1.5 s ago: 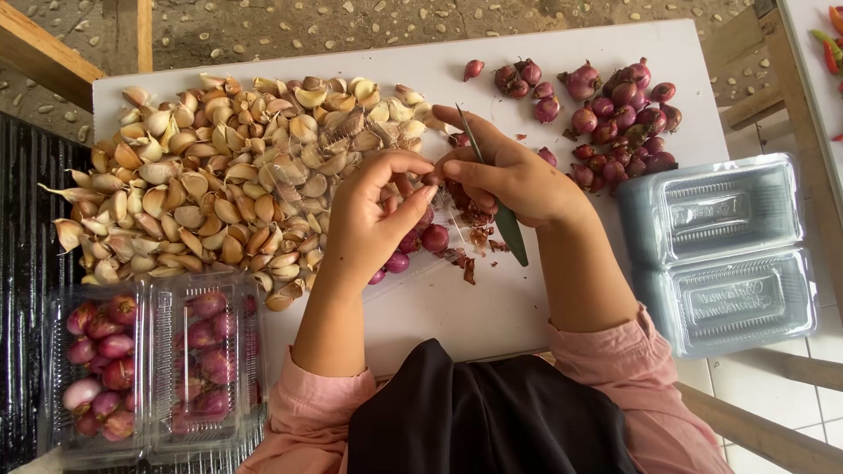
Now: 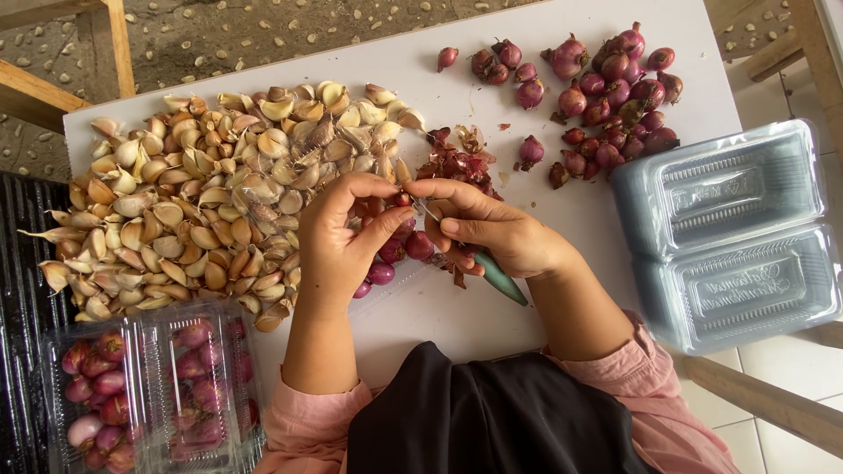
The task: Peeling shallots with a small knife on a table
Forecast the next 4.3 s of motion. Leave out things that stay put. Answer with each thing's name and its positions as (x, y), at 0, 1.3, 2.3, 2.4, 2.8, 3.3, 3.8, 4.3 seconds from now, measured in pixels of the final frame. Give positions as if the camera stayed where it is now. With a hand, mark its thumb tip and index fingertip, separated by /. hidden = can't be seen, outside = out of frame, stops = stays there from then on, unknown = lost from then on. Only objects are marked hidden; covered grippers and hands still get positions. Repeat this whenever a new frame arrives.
small green knife: (472, 250) (474, 247) (472, 239) (474, 238) (475, 237) (462, 238) (476, 235) (512, 197)
left hand: (408, 205)/(390, 192) (398, 204)/(397, 185) (400, 205)/(400, 182) (403, 209)/(403, 185) (398, 205)/(395, 191) (400, 194)/(392, 174) (402, 204)/(391, 152) (358, 253)/(359, 227)
right hand: (447, 224)/(409, 186) (455, 226)/(417, 179) (455, 213)/(424, 177) (456, 212)/(428, 174) (459, 216)/(429, 171) (439, 215)/(414, 181) (457, 199)/(432, 160) (497, 152)/(474, 125)

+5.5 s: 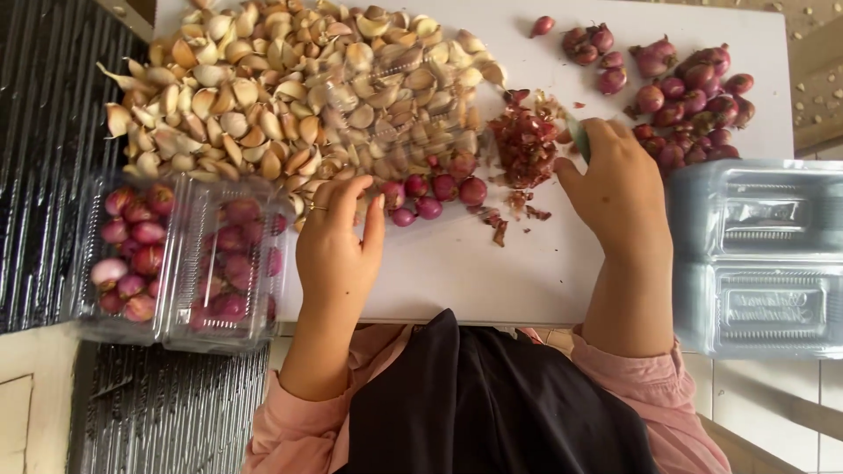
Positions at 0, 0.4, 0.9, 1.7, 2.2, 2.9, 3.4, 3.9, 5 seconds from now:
small green knife: (577, 136) (492, 114) (499, 120) (143, 148) (143, 157) (158, 158) (220, 129) (559, 83) (765, 172)
clear plastic clamshell box with peeled shallots: (402, 137) (404, 136) (409, 144) (111, 253) (121, 260) (162, 264) (159, 249) stops
left hand: (379, 197)/(369, 179) (367, 203)/(344, 203) (359, 200)/(340, 162) (155, 353)/(68, 334) (160, 362)/outside (164, 353)/(127, 344) (194, 343)/(166, 319) (526, 150)/(531, 121) (666, 245)/(693, 231)
right hand: (560, 165)/(573, 149) (494, 138)/(506, 134) (497, 144)/(500, 114) (145, 176)/(150, 162) (145, 182)/(149, 173) (161, 178)/(158, 169) (215, 161)/(212, 144) (535, 114)/(561, 115) (717, 203)/(772, 151)

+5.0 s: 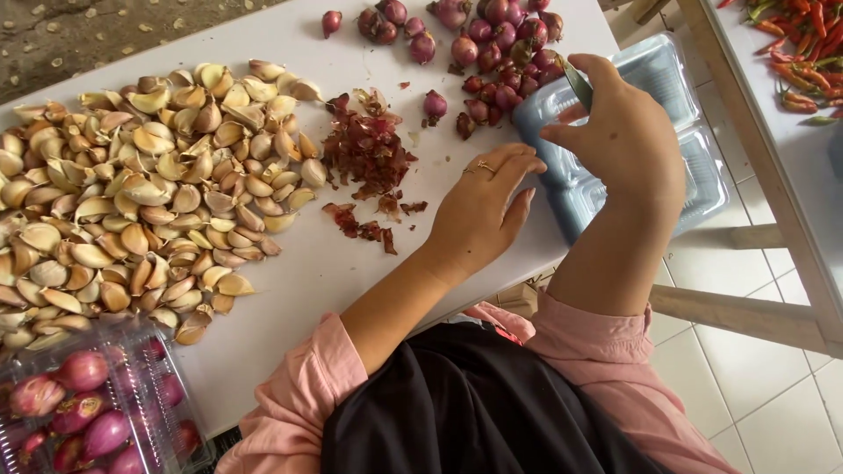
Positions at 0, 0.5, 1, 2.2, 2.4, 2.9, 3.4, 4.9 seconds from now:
small green knife: (577, 84) (607, 84) hidden (390, 125) (400, 121) (399, 132) (408, 140) (418, 225)
clear plastic clamshell box: (639, 145) (633, 142) (543, 25) (175, 179) stops
pile of shallot skins: (365, 149) (365, 149) (365, 149) (370, 156) (373, 149) (370, 153) (383, 163) (390, 148)
left hand: (525, 190)/(541, 167) (527, 187)/(539, 160) (251, 111)/(329, 72) (346, 149)/(332, 120) (368, 171)/(345, 155) (338, 161)/(318, 149) (387, 122)/(375, 133) (365, 93)/(365, 86)
right hand: (551, 131)/(575, 61) (571, 129)/(599, 59) (545, 26)/outside (393, 167)/(367, 77) (407, 157)/(395, 78) (405, 150)/(395, 87) (407, 160)/(397, 92) (426, 238)/(403, 214)

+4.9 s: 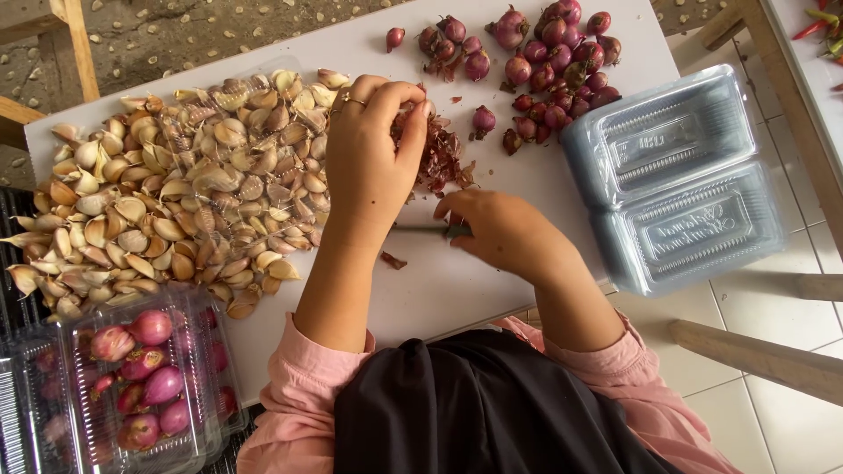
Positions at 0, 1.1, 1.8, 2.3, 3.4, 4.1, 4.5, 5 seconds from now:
small green knife: (454, 230) (495, 231) (474, 209) (544, 118) (449, 156) (455, 152) (444, 156) (450, 144)
purple shallot: (483, 120) (483, 120) (483, 120) hidden (399, 119) (411, 120) (403, 119) (403, 125)
pile of shallot skins: (436, 155) (444, 155) (432, 143) (405, 126) stops
left hand: (419, 104)/(420, 97) (443, 137)/(438, 126) (402, 113)/(411, 104) (485, 120)/(483, 122) (396, 126)/(396, 96) (417, 135)/(404, 100) (395, 129)/(397, 93) (395, 128)/(407, 99)
right hand: (461, 244)/(442, 219) (502, 241)/(498, 215) (478, 218)/(472, 193) (552, 134)/(572, 72) (445, 149)/(425, 93) (454, 139)/(425, 104) (442, 154)/(425, 93) (449, 141)/(431, 102)

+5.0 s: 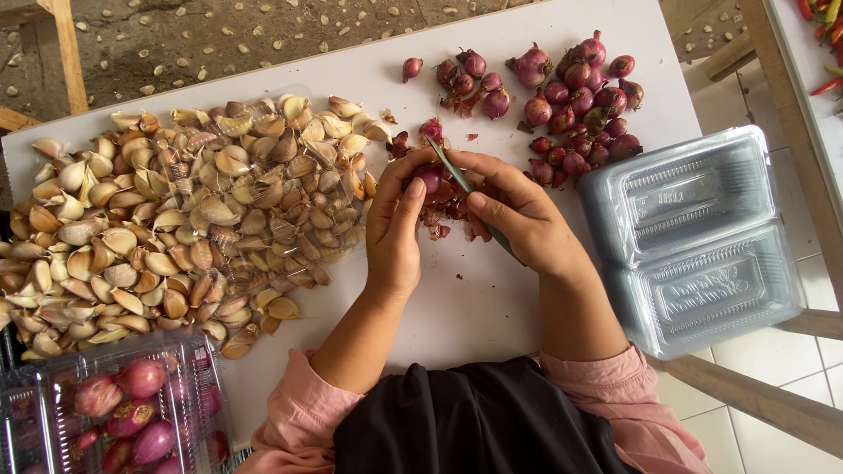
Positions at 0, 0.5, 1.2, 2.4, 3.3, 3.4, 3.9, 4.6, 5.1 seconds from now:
small green knife: (474, 200) (470, 222) (482, 216) (470, 221) (507, 173) (510, 167) (516, 164) (497, 79) (508, 154)
purple shallot: (427, 180) (420, 187) (420, 172) (422, 175) (330, 186) (312, 194) (312, 214) (319, 222) (319, 222)
purple shallot: (495, 103) (495, 103) (495, 103) (495, 103) (495, 103) (495, 103) (495, 103) (492, 103) (460, 158)
left hand: (418, 182)/(432, 151) (399, 180)/(419, 170) (429, 188)/(404, 158) (436, 187)/(422, 154) (344, 194)/(324, 175) (326, 196)/(306, 182) (321, 216)/(289, 202) (466, 218)/(469, 201) (461, 208)/(451, 170)
right hand: (473, 197)/(456, 154) (472, 224)/(442, 168) (481, 212)/(457, 147) (467, 219)/(445, 156) (512, 158)/(504, 105) (512, 154)/(506, 104) (520, 146)/(516, 101) (489, 120)/(504, 61) (457, 178)/(473, 134)

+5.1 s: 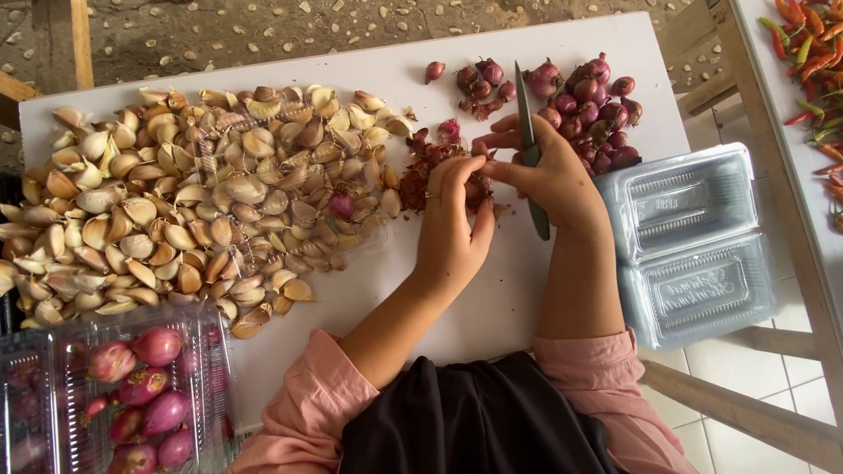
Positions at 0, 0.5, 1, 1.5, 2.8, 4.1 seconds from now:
small green knife: (531, 149) (523, 170) (517, 180) (514, 190) (513, 167) (628, 92)
purple shallot: (481, 153) (480, 180) (466, 168) (460, 179) (312, 206) (323, 226)
left hand: (484, 196)/(481, 157) (496, 191)/(478, 156) (474, 179)/(474, 155) (447, 172)/(461, 170) (335, 213)/(297, 200) (501, 208)/(495, 191)
right hand: (482, 168)/(498, 129) (493, 175)/(484, 174) (523, 179)/(481, 132) (506, 180)/(483, 139) (502, 150)/(495, 109) (579, 104)/(588, 94)

